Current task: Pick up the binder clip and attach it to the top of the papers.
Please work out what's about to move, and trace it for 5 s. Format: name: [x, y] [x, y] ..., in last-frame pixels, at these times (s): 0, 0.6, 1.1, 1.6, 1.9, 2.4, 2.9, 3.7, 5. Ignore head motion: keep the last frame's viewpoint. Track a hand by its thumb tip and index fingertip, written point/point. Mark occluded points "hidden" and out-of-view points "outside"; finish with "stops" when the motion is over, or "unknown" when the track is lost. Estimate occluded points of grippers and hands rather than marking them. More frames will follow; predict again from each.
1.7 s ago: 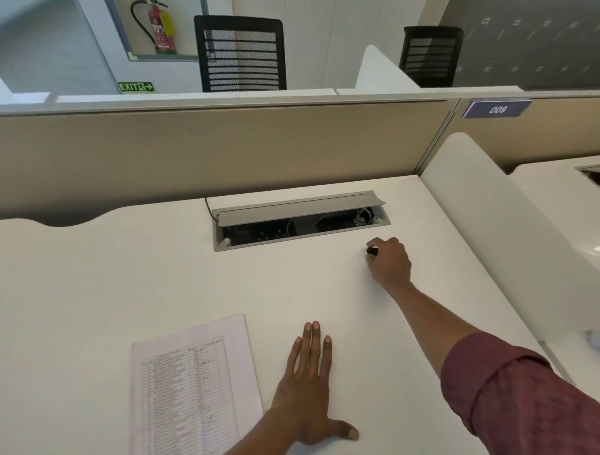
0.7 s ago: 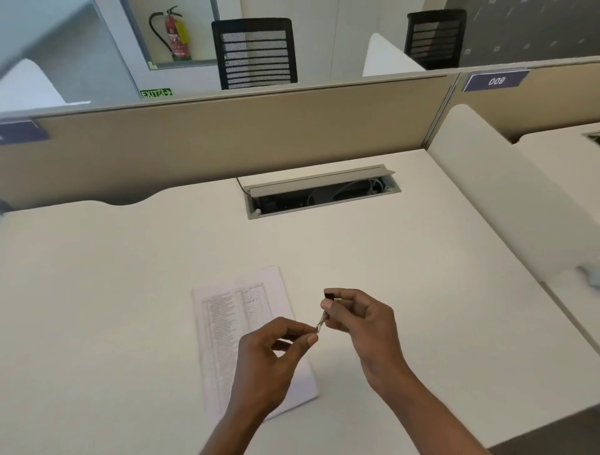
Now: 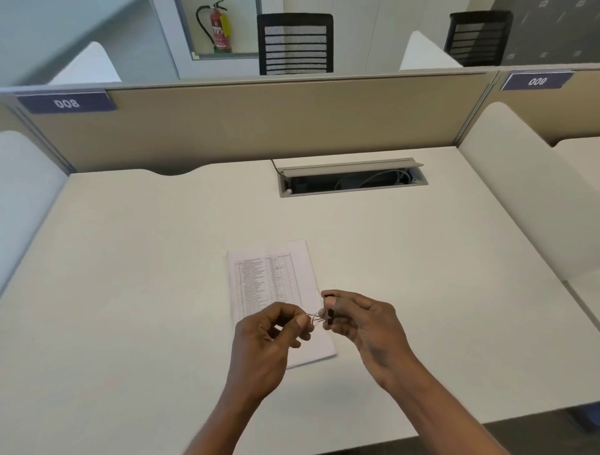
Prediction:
black binder clip: [328, 313] [292, 342] [298, 365] [300, 368] [304, 353] [315, 350] [320, 321] [278, 289] [277, 300]
left hand: [298, 318]/[304, 325] [267, 341]/[275, 345] [275, 366]/[285, 373] [290, 352]/[301, 358] [298, 355]/[299, 345] [309, 351]/[310, 334] [288, 325]/[283, 308] [240, 273]/[225, 285] [240, 257]/[236, 268]
right hand: [330, 303]/[324, 298] [311, 323]/[301, 332] [318, 351]/[310, 348] [314, 362]/[312, 355] [316, 371]/[324, 338] [319, 375]/[325, 337] [331, 329]/[333, 310] [284, 287]/[284, 277] [280, 296]/[283, 283]

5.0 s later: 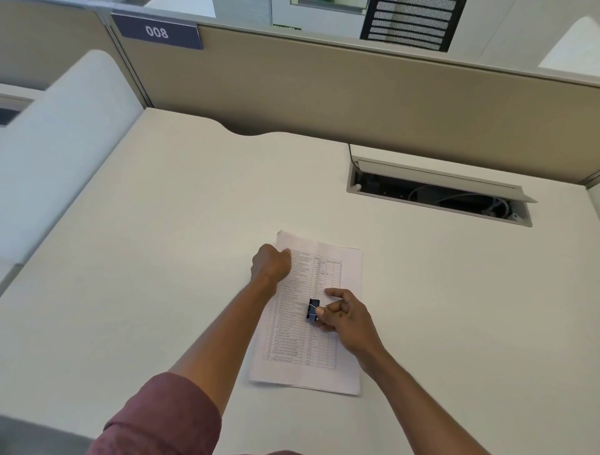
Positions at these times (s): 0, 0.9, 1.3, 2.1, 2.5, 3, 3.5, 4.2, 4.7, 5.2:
black binder clip: [313, 311] [317, 266] [294, 229] [288, 232] [288, 238] [286, 240] [283, 239] [257, 223] [298, 194] [270, 167]
stack of printed papers: [310, 310] [307, 314] [309, 313] [307, 312] [307, 314] [306, 314] [307, 312] [307, 283] [333, 262] [301, 223]
left hand: [287, 249]/[279, 258] [279, 250]/[279, 265] [281, 251]/[278, 266] [280, 251]/[275, 263] [282, 251]/[280, 262] [282, 252]/[278, 262] [280, 251]/[274, 266] [260, 236]/[259, 256] [297, 278]/[295, 275] [267, 240]/[265, 241]
right hand: [317, 309]/[324, 293] [322, 269]/[325, 257] [299, 231]/[297, 219] [296, 224]/[289, 208] [296, 231]/[290, 212] [292, 234]/[282, 219] [295, 239]/[288, 220] [332, 287]/[332, 276] [351, 276]/[357, 267] [318, 229]/[331, 224]

